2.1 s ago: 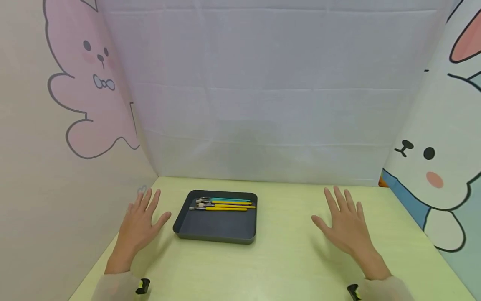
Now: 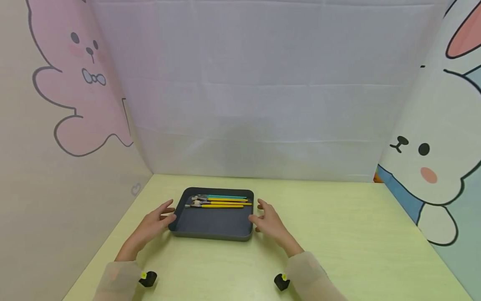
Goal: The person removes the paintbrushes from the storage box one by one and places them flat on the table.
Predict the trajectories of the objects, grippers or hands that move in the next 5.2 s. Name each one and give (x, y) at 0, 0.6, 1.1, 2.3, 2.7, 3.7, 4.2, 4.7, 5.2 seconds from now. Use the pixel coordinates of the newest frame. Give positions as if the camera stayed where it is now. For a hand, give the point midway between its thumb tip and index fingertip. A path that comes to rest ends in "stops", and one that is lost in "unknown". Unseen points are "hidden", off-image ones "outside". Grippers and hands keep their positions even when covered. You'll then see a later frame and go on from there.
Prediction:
dark gray storage tray: (213, 215) (213, 216) (214, 215) (228, 220) (237, 221) (260, 224) (267, 225) stops
yellow flat paintbrush: (215, 206) (214, 206) (214, 206) (227, 211) (235, 212) (254, 214) (261, 215) stops
left hand: (173, 209) (172, 214) (174, 214) (188, 221) (196, 221) (217, 224) (224, 225) stops
right hand: (252, 208) (251, 210) (251, 211) (267, 215) (275, 217) (297, 220) (304, 221) stops

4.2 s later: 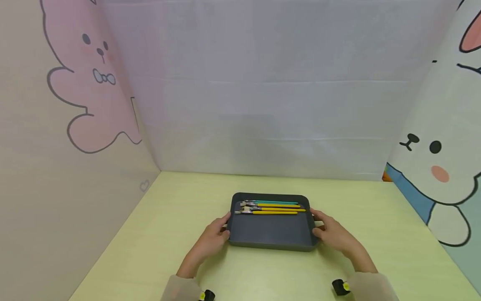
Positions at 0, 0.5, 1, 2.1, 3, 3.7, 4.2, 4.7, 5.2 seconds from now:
left hand: (229, 222) (229, 223) (229, 224) (234, 224) (236, 224) (237, 228) stops
right hand: (309, 220) (309, 221) (309, 223) (309, 221) (294, 205) (280, 202) (274, 204) (266, 209) (264, 214)

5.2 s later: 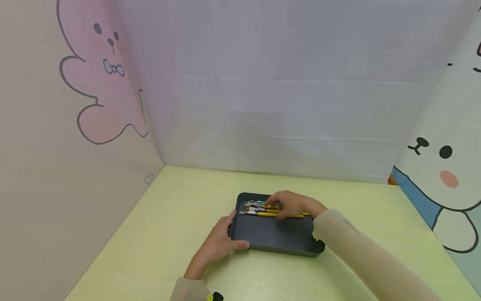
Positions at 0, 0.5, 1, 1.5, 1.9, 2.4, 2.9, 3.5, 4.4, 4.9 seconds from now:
yellow flat paintbrush: (271, 215) (271, 215) (272, 217) (272, 218) (274, 216) (280, 211) (290, 207) (310, 204) (341, 205) (350, 209)
right hand: (269, 212) (268, 216) (268, 219) (269, 217) (271, 215) (278, 210) (290, 206) (308, 205) (338, 206) (347, 210)

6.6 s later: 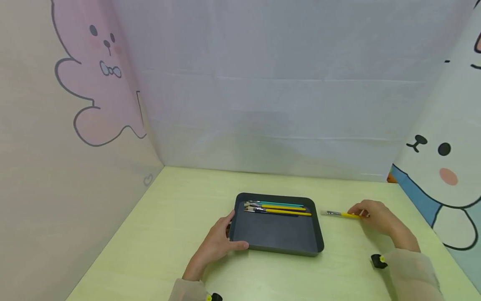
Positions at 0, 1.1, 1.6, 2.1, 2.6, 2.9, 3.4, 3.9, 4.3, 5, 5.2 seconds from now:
yellow flat paintbrush: (356, 217) (358, 219) (358, 220) (353, 227) stops
right hand: (354, 217) (356, 217) (356, 217) (351, 216) (330, 208) (310, 205) (280, 211) (271, 217) (268, 219) (267, 222) (268, 223)

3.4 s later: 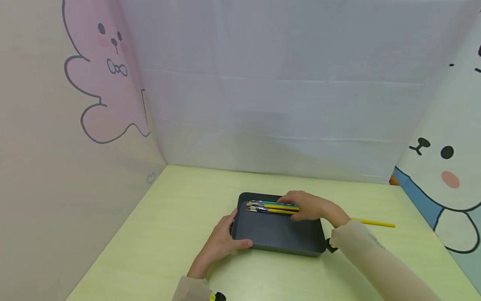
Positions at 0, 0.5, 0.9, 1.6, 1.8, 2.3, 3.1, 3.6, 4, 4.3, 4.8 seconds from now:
thin black paintbrush: (276, 213) (276, 213) (271, 212) (270, 216) (271, 219) (271, 219) (286, 212) (307, 206) (324, 208) (337, 211) (351, 219)
right hand: (283, 211) (274, 216) (270, 218) (269, 222) (270, 222) (272, 218) (283, 209) (305, 207) (321, 208) (334, 213) (349, 221)

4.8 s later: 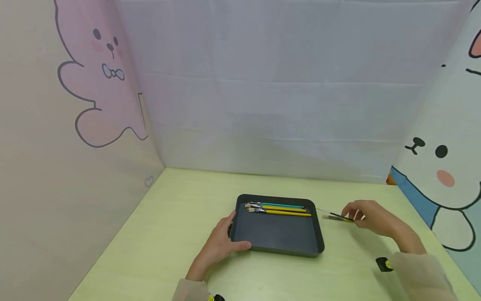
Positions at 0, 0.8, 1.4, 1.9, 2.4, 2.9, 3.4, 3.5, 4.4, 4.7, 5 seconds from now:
thin black paintbrush: (346, 218) (359, 226) (361, 225) (359, 225) (354, 230) stops
right hand: (347, 221) (353, 224) (355, 226) (356, 226) (353, 223) (330, 214) (309, 205) (306, 205) (282, 212) (277, 214) (275, 216)

